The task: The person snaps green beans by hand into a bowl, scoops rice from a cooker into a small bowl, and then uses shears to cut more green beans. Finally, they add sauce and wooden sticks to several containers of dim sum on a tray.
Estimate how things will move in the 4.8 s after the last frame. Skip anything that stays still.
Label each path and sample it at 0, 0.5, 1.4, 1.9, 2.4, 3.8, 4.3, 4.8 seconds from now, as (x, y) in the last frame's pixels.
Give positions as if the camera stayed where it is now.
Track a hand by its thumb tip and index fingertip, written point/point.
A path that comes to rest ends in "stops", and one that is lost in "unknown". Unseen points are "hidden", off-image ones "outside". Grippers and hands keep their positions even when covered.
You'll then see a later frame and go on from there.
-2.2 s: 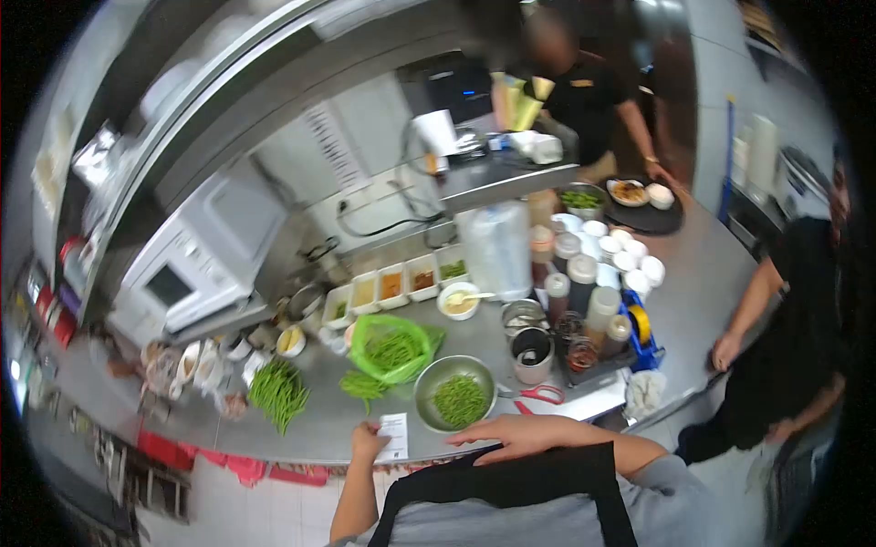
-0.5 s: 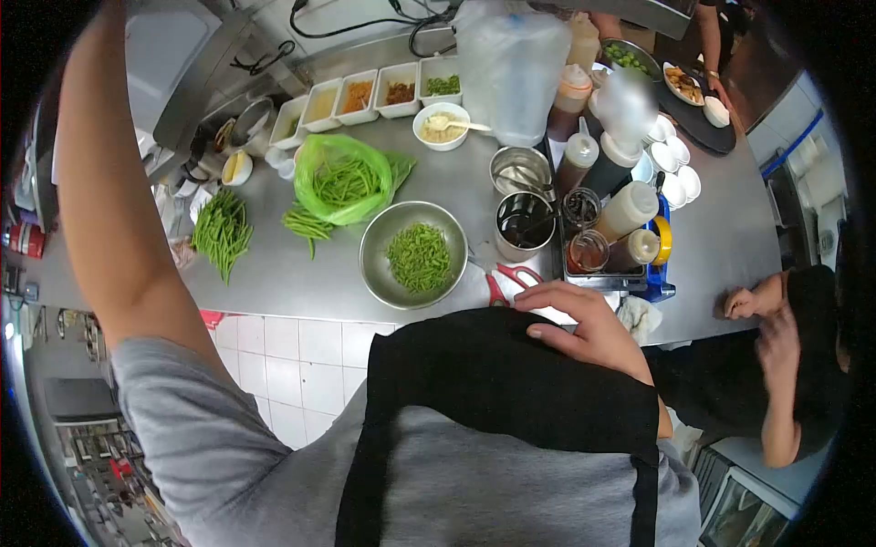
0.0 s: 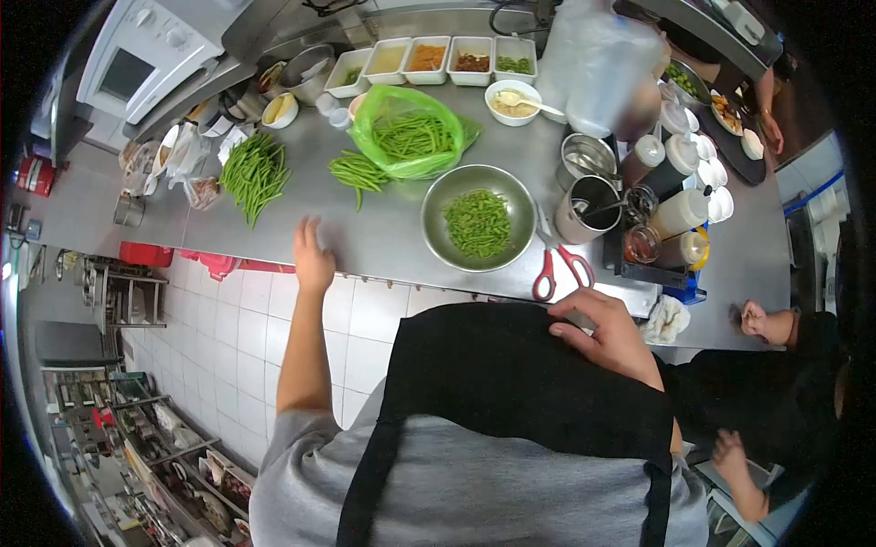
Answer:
small bunch of green beans: (359, 172) (370, 181) (337, 211) (466, 181) (503, 185) (515, 183) (499, 190) (481, 196)
left hand: (328, 243)/(320, 218) (351, 190)/(370, 164) (346, 210)/(342, 206) (507, 189)/(472, 149) (550, 204)/(525, 157) (523, 197)/(505, 167) (523, 204)/(511, 183) (518, 208)/(507, 192)
right hand: (558, 331)/(563, 315) (508, 363)/(513, 343) (480, 349)/(479, 328) (511, 184)/(479, 167) (538, 189)/(520, 169) (517, 175)/(492, 158) (516, 187)/(492, 174) (510, 193)/(484, 176)

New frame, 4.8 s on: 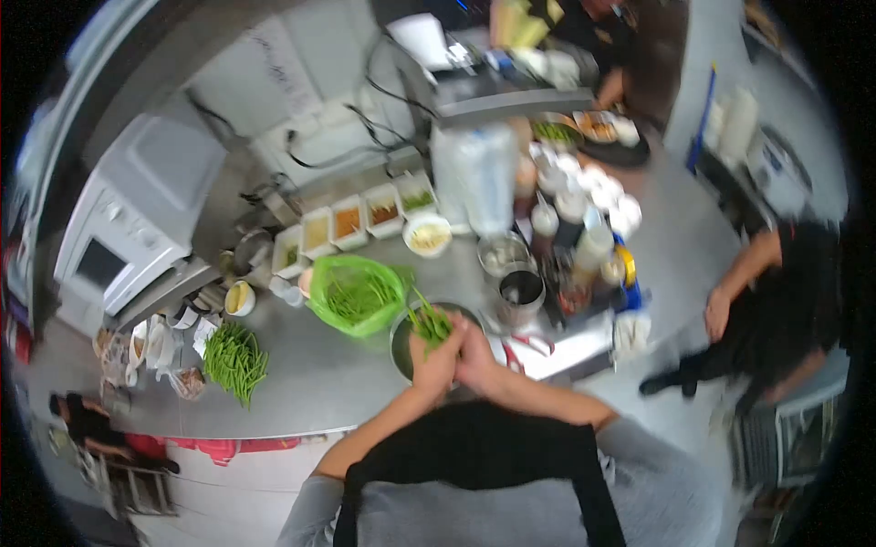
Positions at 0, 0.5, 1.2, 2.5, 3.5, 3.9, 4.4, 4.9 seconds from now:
small bunch of green beans: (431, 325) (435, 322) (435, 350) (415, 376) (390, 355) (400, 350) (409, 350) (405, 358)
red-handled kitchen shears: (517, 345) (517, 345) (517, 345) (508, 345) (527, 392) (462, 383) (484, 383) (489, 369)
left hand: (460, 323)/(448, 315) (455, 325)/(439, 317) (449, 364)/(438, 333) (429, 382)/(438, 360) (403, 351)/(401, 351) (414, 357)/(407, 349) (418, 357)/(409, 356) (416, 354)/(417, 358)
right hand: (451, 314)/(427, 309) (442, 312)/(422, 310) (436, 305)/(420, 313) (521, 364)/(527, 344) (540, 418)/(532, 404) (472, 399)/(478, 404) (494, 399)/(501, 399) (503, 394)/(509, 390)

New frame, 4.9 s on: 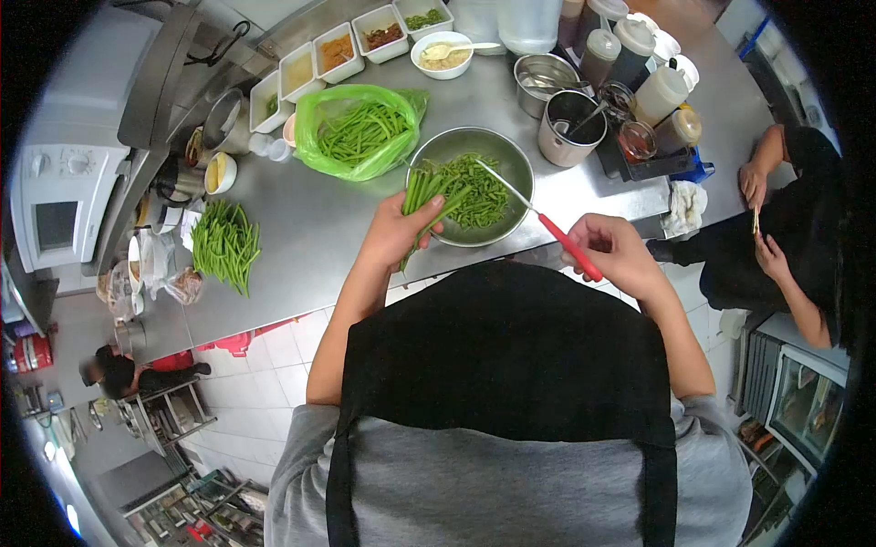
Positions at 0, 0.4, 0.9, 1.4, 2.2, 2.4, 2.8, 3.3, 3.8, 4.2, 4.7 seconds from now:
red-handled kitchen shears: (546, 223) (526, 237) (520, 230) (528, 228) (516, 232) (520, 228) (524, 232) (515, 226) (536, 228) (537, 236) (527, 245)
left hand: (441, 199)/(441, 204) (442, 198)/(440, 193) (461, 213)/(452, 212) (442, 182)/(450, 202) (440, 183)/(446, 203) (438, 186)/(447, 204) (442, 186)/(453, 207) (457, 205)/(455, 222) (446, 201)/(445, 217) (447, 212)/(444, 221) (457, 215)/(453, 220)
right hand: (563, 259)/(570, 254) (553, 270)/(563, 264) (543, 252)/(554, 255) (560, 260)/(569, 252) (546, 261)/(554, 256) (552, 261)/(559, 255) (552, 269)/(565, 258) (531, 259)/(546, 253) (565, 258)/(570, 252) (566, 272)/(572, 263) (551, 284)/(565, 268)

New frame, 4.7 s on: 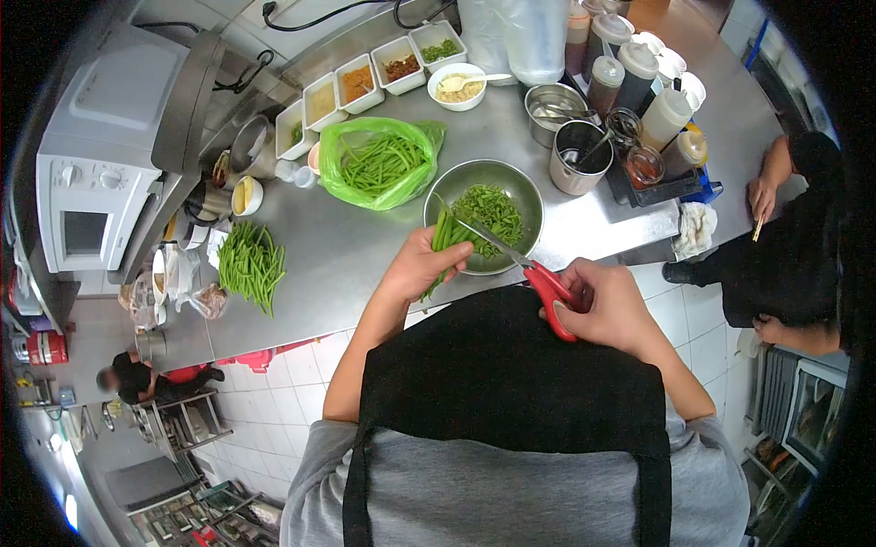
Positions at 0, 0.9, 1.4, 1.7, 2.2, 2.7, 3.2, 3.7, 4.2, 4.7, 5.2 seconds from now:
small bunch of green beans: (443, 241) (458, 234) (468, 232) (476, 231) (468, 221) (446, 221) (467, 229) (429, 224) (473, 292) (429, 225) (501, 231)
red-handled kitchen shears: (535, 273) (514, 254) (529, 256) (523, 251) (545, 242) (576, 231) (573, 226) (570, 220) stops
left hand: (470, 246)/(466, 251) (478, 246)/(464, 252) (490, 240)/(475, 244) (490, 249)/(472, 244) (479, 244)/(468, 236) (465, 239)/(452, 209) (477, 237)/(474, 210) (450, 233)/(437, 214) (495, 283)/(504, 270) (468, 222)/(458, 212) (528, 218)/(517, 204)
right hand: (556, 310)/(570, 295) (530, 280)/(546, 278) (543, 296)/(561, 284) (540, 283)/(553, 277) (562, 276)/(577, 269) (593, 250)/(599, 237) (514, 230)/(500, 212) (521, 215)/(521, 203) (449, 248)/(425, 256) (497, 185)/(485, 175) (507, 185)/(477, 184)

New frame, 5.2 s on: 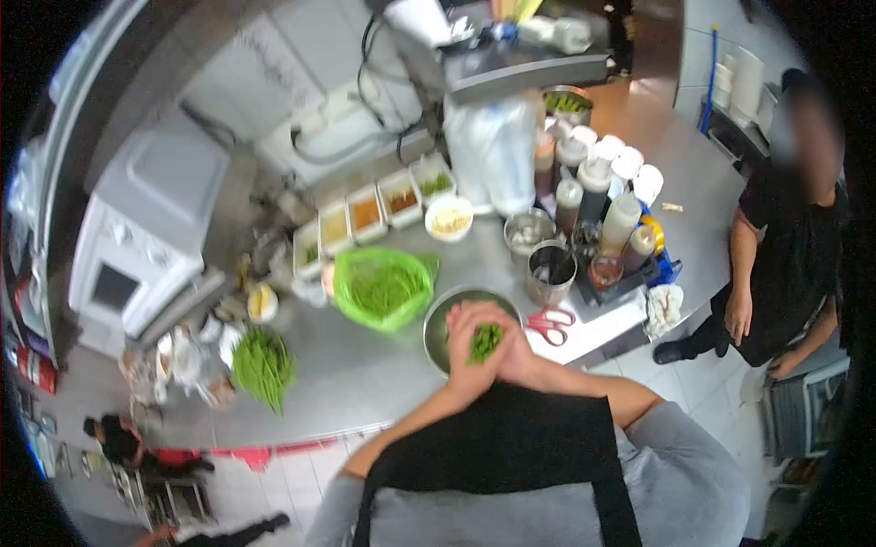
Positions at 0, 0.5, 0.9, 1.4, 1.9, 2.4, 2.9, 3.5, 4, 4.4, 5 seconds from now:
small bunch of green beans: (485, 342) (456, 326) (461, 318) (445, 293) (469, 314) (482, 306) (476, 283) (457, 297) (462, 304) (459, 309) (464, 313)
left hand: (504, 330)/(495, 320) (480, 314)/(468, 307) (490, 312)/(471, 294) (476, 287)/(437, 263) (493, 313)/(464, 291) (493, 305)/(467, 294) (481, 297)/(449, 273) (484, 293)/(453, 279) (486, 298)/(470, 288) (483, 299)/(468, 295) (487, 305)/(472, 302)
right hand: (488, 305)/(465, 306) (472, 305)/(456, 305) (478, 298)/(459, 295) (494, 281)/(461, 278) (477, 298)/(455, 298) (469, 289)/(443, 291) (474, 287)/(451, 284) (484, 288)/(457, 282) (485, 293)/(466, 288) stops

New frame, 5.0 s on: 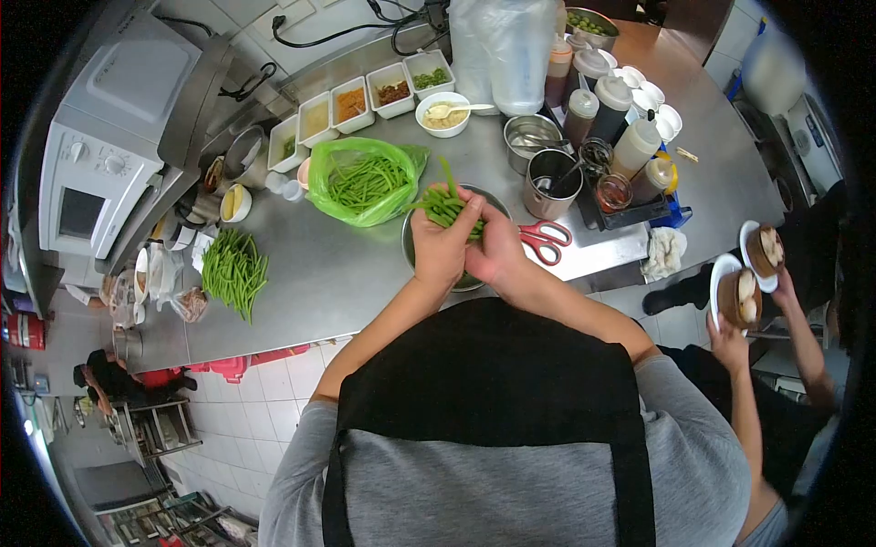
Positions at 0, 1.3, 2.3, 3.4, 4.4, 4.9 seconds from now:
small bunch of green beans: (450, 211) (364, 278) (512, 269) (588, 242) (613, 241) (622, 229)
slim squeeze bottle of brown sauce: (579, 118) (579, 118) (714, 25) (741, 185) (767, 180) (774, 178)
left hand: (479, 203)/(461, 198) (347, 252)/(357, 265) (493, 243)/(500, 257) (573, 216)/(581, 227) (602, 214)/(610, 233) (611, 200)/(618, 220)
right hand: (477, 192)/(452, 184) (703, 183)/(700, 173) unknown

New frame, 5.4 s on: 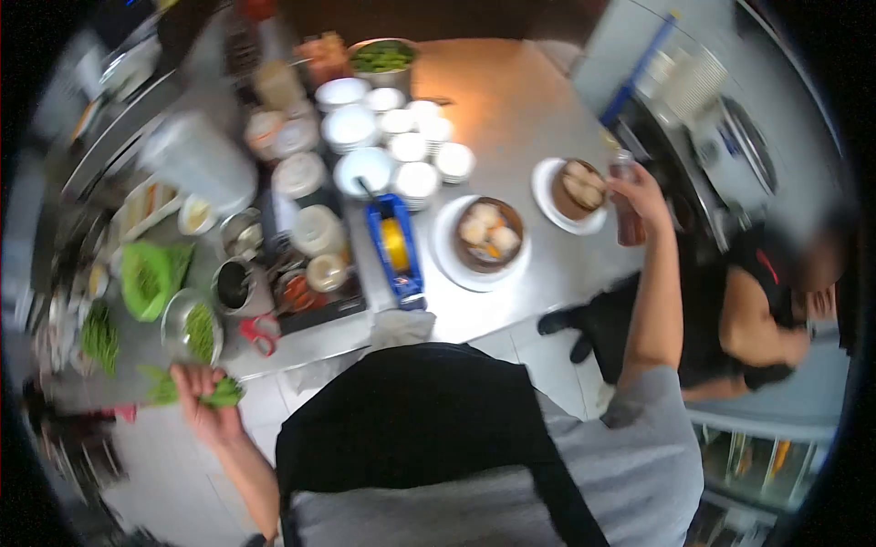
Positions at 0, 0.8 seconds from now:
small bunch of green beans: (194, 388) (159, 467)
slim squeeze bottle of brown sauce: (627, 200) (243, 213)
left hand: (174, 373)/(183, 378) (147, 455)/(155, 458)
right hand: (609, 183)/(615, 167) (242, 227)/(236, 184)

